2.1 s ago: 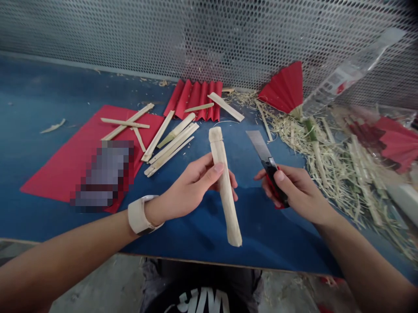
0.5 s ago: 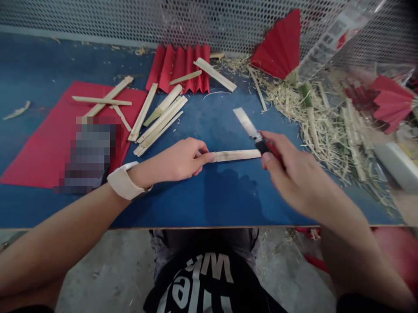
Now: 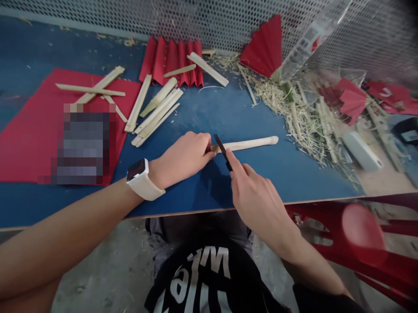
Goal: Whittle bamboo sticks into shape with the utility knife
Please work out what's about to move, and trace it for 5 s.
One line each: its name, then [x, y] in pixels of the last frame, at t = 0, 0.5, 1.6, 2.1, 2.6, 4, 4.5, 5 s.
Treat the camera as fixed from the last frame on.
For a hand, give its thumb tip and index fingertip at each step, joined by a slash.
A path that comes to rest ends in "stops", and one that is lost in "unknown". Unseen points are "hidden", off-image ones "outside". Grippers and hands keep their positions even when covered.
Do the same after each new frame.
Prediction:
wide bamboo strip: [242, 145] [242, 147] [243, 147] [243, 147] [243, 145] [243, 146] [231, 127] [235, 124]
red and black utility knife: [227, 158] [229, 159] [230, 163] [228, 160] [230, 161] [228, 165] [253, 155] [261, 112]
left hand: [213, 152]/[208, 153] [216, 152]/[215, 149] [219, 150]/[216, 151] [219, 151]/[215, 153] [218, 150]/[213, 150] [219, 150]/[211, 153] [219, 148]/[209, 153] [218, 134]/[214, 140]
right hand: [238, 180]/[226, 150] [236, 173]/[229, 150] [236, 177]/[229, 154] [236, 175]/[228, 151] [236, 176]/[230, 150] [242, 185]/[228, 154] [255, 161]/[256, 149] [249, 114]/[244, 108]

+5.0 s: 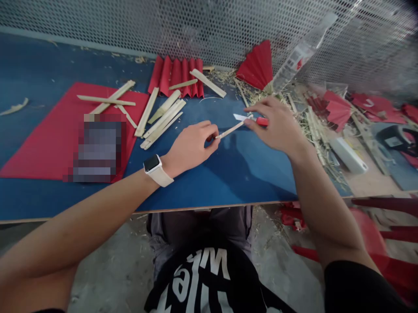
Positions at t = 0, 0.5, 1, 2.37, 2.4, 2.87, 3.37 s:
wide bamboo strip: [231, 130] [224, 134] [227, 144] [229, 147] [229, 147] [233, 152] [239, 146]
red and black utility knife: [253, 120] [277, 133] stops
short bamboo offcut: hidden hidden hidden hidden hidden [218, 145] [212, 137]
left hand: [217, 139]/[213, 143] [224, 117]/[205, 137] [233, 121]/[209, 147] [240, 118]/[216, 150] [240, 118]/[216, 150] [239, 112]/[216, 147] [219, 90]/[210, 142]
right hand: [243, 121]/[240, 116] [216, 134]/[227, 140] [218, 144]/[231, 152] [224, 155]/[235, 160] [224, 155]/[235, 160] [227, 159]/[236, 164] [232, 153]/[234, 157]

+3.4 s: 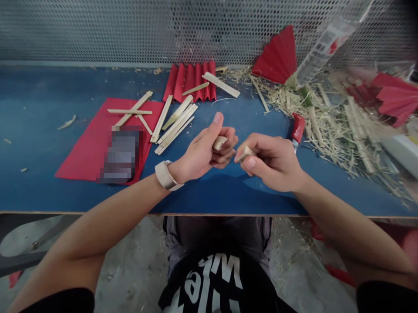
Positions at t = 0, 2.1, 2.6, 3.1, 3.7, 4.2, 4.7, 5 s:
wide bamboo strip: [247, 154] [254, 122] [248, 128] [245, 129] [242, 135] [252, 132] stops
red and black utility knife: [297, 132] [297, 132] [303, 139] [301, 120] [297, 85] [298, 153] [289, 162] [286, 161]
short bamboo offcut: [220, 143] [234, 99] stops
left hand: [222, 95]/[216, 148] [262, 126]/[255, 135] [260, 120]/[254, 127] [258, 113]/[246, 116] [253, 118]/[240, 128] [261, 139]/[240, 147] unknown

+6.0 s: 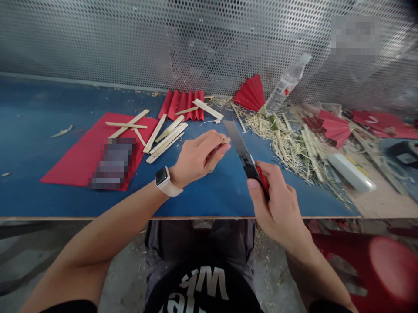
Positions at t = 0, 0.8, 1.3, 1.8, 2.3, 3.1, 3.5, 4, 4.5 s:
wide bamboo strip: [223, 144] [223, 144] [224, 143] [226, 143] [218, 151] [245, 134] [236, 138] [230, 148] [220, 147]
red and black utility knife: [250, 166] [249, 166] [249, 164] [249, 162] [241, 149] [231, 146] [231, 148] [247, 145] [255, 135]
left hand: [228, 149]/[221, 153] [229, 149]/[223, 151] [229, 148]/[222, 152] [230, 147]/[219, 157] [222, 129]/[213, 145] [299, 48]/[242, 110] [293, 53]/[231, 112] [319, 52]/[239, 110] [252, 28]/[229, 79]
right hand: [247, 179]/[244, 169] [247, 178]/[244, 169] [248, 177]/[244, 170] [250, 176]/[245, 166] [244, 166]/[240, 155] [247, 182]/[232, 140] [251, 182]/[231, 139] [253, 168]/[241, 137] [263, 147]/[257, 147]

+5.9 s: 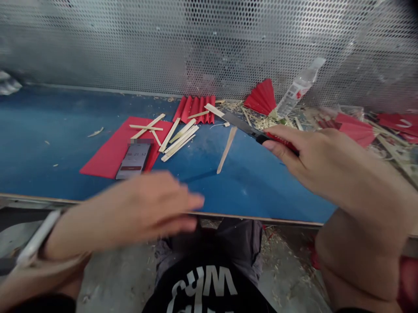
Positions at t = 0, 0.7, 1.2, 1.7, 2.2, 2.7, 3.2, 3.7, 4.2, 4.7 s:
red and black utility knife: [259, 136] [260, 129] [257, 128] [260, 129] [258, 130] [259, 131] [255, 132] [254, 132] [244, 131] [242, 128]
right hand: [268, 142]/[260, 142] [261, 131]/[268, 145] [259, 129]/[251, 134] [264, 130]/[256, 134] [262, 130]/[250, 136] [263, 131]/[249, 134] [262, 131]/[252, 136] [258, 134]/[254, 140] [250, 132]/[247, 146] [247, 130]/[242, 142]

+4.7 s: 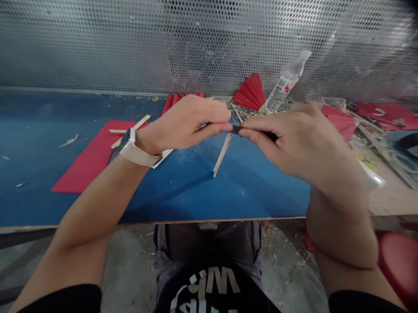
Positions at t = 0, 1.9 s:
left hand: [234, 127]/[209, 137] [300, 107]/[235, 118]

